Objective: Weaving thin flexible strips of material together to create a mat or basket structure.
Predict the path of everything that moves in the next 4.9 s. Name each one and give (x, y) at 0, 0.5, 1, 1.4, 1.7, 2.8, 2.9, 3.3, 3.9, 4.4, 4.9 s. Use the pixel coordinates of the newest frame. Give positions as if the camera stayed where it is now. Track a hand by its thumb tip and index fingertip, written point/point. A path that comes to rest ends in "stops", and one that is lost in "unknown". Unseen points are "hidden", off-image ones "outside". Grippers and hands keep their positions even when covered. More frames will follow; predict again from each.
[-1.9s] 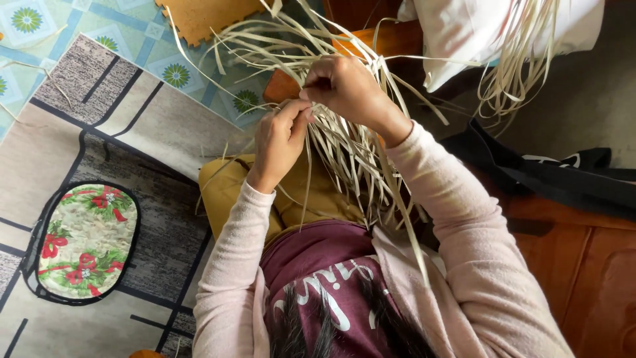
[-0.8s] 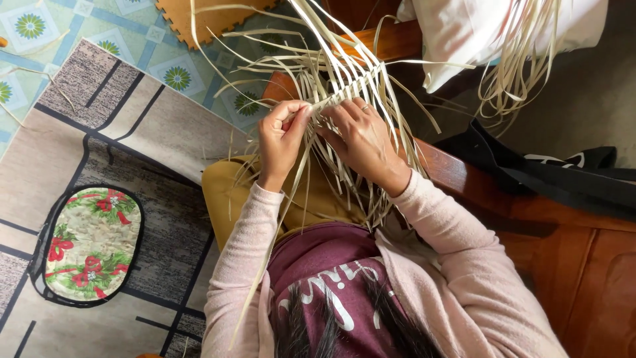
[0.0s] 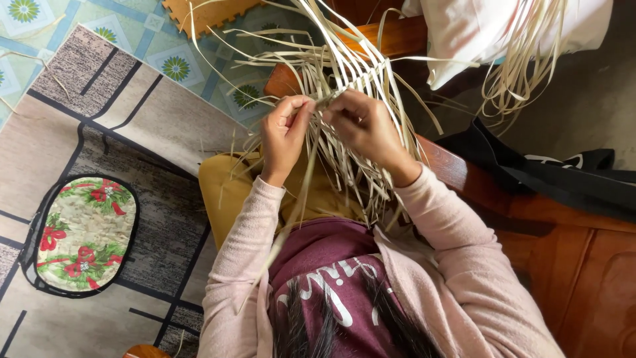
woven piece of pale leaf strips: (346, 89) (342, 103) (344, 105) (342, 81) (345, 83) (346, 105) (344, 105) (342, 106) (344, 87) (355, 86) (356, 91)
right hand: (325, 116)/(326, 123) (343, 90)/(339, 94) (331, 78)/(322, 86) (318, 108)/(323, 112) (322, 122)/(318, 118) (332, 64)/(326, 77) (338, 48)/(324, 63) (318, 81)/(318, 78) (336, 132)/(336, 135) (343, 128)/(339, 125) (345, 102)/(345, 111)

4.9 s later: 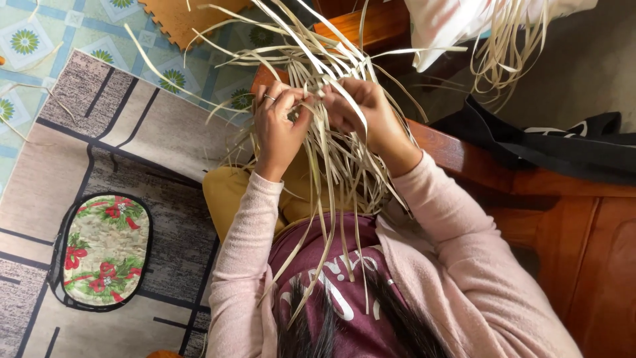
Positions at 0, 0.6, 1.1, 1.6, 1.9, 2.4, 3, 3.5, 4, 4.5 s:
woven piece of pale leaf strips: (333, 85) (321, 95) (317, 63) (307, 60) (303, 65) (312, 90) (311, 82) (316, 90) stops
left hand: (309, 99)/(307, 102) (306, 84)/(294, 95) (287, 35)/(278, 54) (287, 35)/(281, 60) (269, 72)/(268, 85) (273, 105)/(269, 106) (271, 97)/(272, 103) (306, 118)/(306, 114) (287, 111)/(270, 76) (135, 102)/(132, 83)
right hand: (322, 96)/(323, 106) (318, 61)/(313, 51) (306, 176)/(329, 166) (271, 120)/(261, 97) (274, 109)/(273, 96) (280, 104)/(280, 101) (278, 114)/(276, 97) (280, 93)/(287, 91) outside (241, 174)/(238, 176)

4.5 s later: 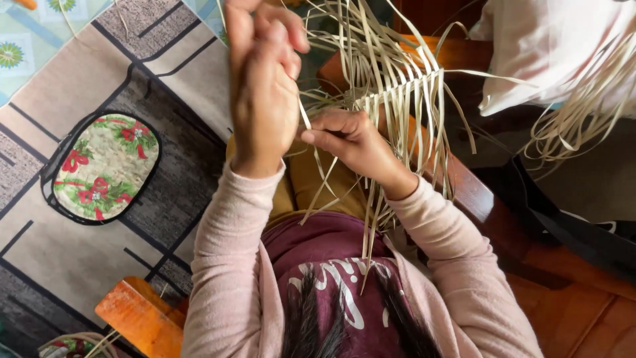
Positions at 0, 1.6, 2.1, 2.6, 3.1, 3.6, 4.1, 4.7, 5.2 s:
woven piece of pale leaf strips: (393, 94) (392, 89) (392, 89) (392, 89) (403, 87) (393, 89) stops
single pale leaf strip: (302, 111) (423, 78) (444, 57) outside hidden hidden hidden hidden hidden
left hand: (271, 24)/(273, 7) (335, 119)/(329, 137) (303, 97)/(312, 88) (370, 88)/(360, 59) (400, 87)/(402, 83) (383, 83)/(386, 74) (383, 84)/(384, 84) (384, 90)/(380, 92) (391, 85)/(388, 81)

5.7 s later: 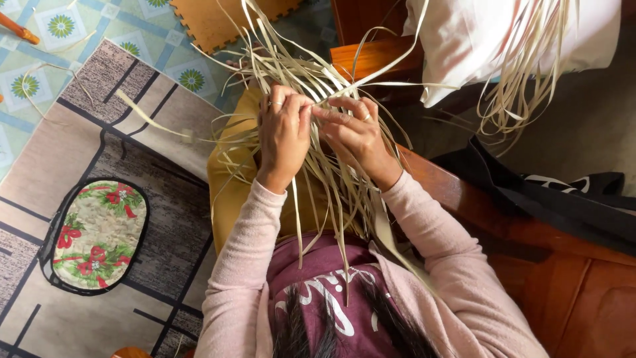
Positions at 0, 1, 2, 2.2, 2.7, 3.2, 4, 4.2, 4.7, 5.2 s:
woven piece of pale leaf strips: (320, 107) (331, 109) (328, 108) (322, 101) (329, 101) (339, 117) (323, 111) (321, 104) (316, 100) (328, 103)
left hand: (306, 107)/(306, 109) (315, 111)/(314, 115) (310, 110)/(311, 107) (306, 99)/(310, 96) (308, 100)/(315, 94) (335, 104)/(320, 102) (316, 105)/(317, 106) (307, 96)/(308, 101) (294, 79)/(303, 76) (316, 75)/(317, 82)
right hand: (316, 131)/(322, 132) (327, 128)/(329, 123) (300, 86)/(313, 91) (319, 115)/(324, 114) (333, 128)/(337, 114) (328, 88)/(324, 90) (310, 84)/(336, 94) (323, 121)/(324, 112) (364, 129)/(351, 145) (348, 115)/(343, 95)

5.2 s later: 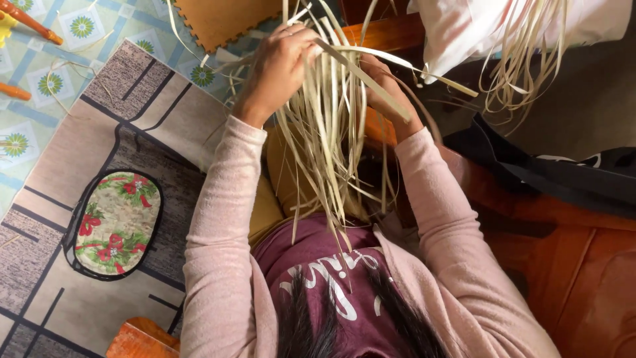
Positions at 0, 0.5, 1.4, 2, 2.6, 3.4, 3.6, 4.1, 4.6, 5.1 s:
woven piece of pale leaf strips: (326, 75) (328, 81) (323, 100) (321, 94) (324, 91) (324, 100) (321, 99) (319, 100) (318, 93) (324, 98)
left hand: (314, 47)/(314, 53) (328, 58)/(327, 60) (331, 91)/(332, 92) (323, 88)/(326, 90) (325, 78)/(324, 80) (329, 97)/(332, 94) (329, 101)/(328, 105) (320, 92)/(324, 96) (318, 88)/(322, 96) (319, 92)/(325, 92)
right hand: (346, 86)/(341, 67) (373, 152)/(371, 152) (340, 63)/(332, 73) (338, 90)/(340, 87) (340, 112)/(342, 107) (336, 89)/(330, 93) (362, 62)/(339, 65) (326, 72)/(330, 80) (333, 112)/(336, 111) (341, 108)/(337, 99)

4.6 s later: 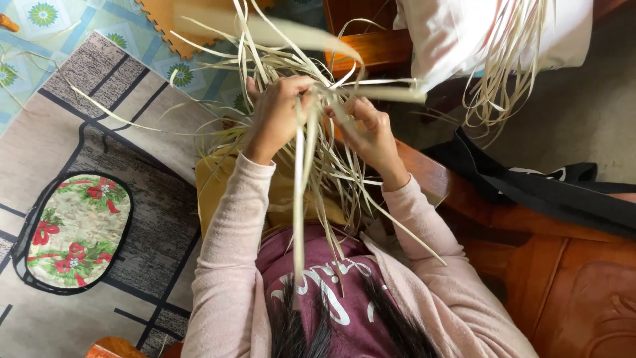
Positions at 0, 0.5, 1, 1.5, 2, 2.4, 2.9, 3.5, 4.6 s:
woven piece of pale leaf strips: (316, 101) (320, 106) (322, 112) (319, 111) (311, 107) (312, 102) (320, 106) (316, 115) (296, 106)
left hand: (316, 96)/(319, 104) (316, 100)/(322, 101) (317, 105)/(327, 110) (310, 102)/(326, 107) (313, 94)/(321, 93) (311, 91)/(317, 87) (317, 98)/(325, 98) (308, 101)/(321, 97) (329, 93)/(317, 93)
right hand: (330, 121)/(333, 120) (337, 117)/(334, 108) (334, 107)/(332, 109) (332, 79)/(345, 87) (327, 118)/(327, 117) (324, 118)/(327, 118) (330, 111)/(331, 108) (350, 87)/(346, 76) (318, 110)/(327, 104)

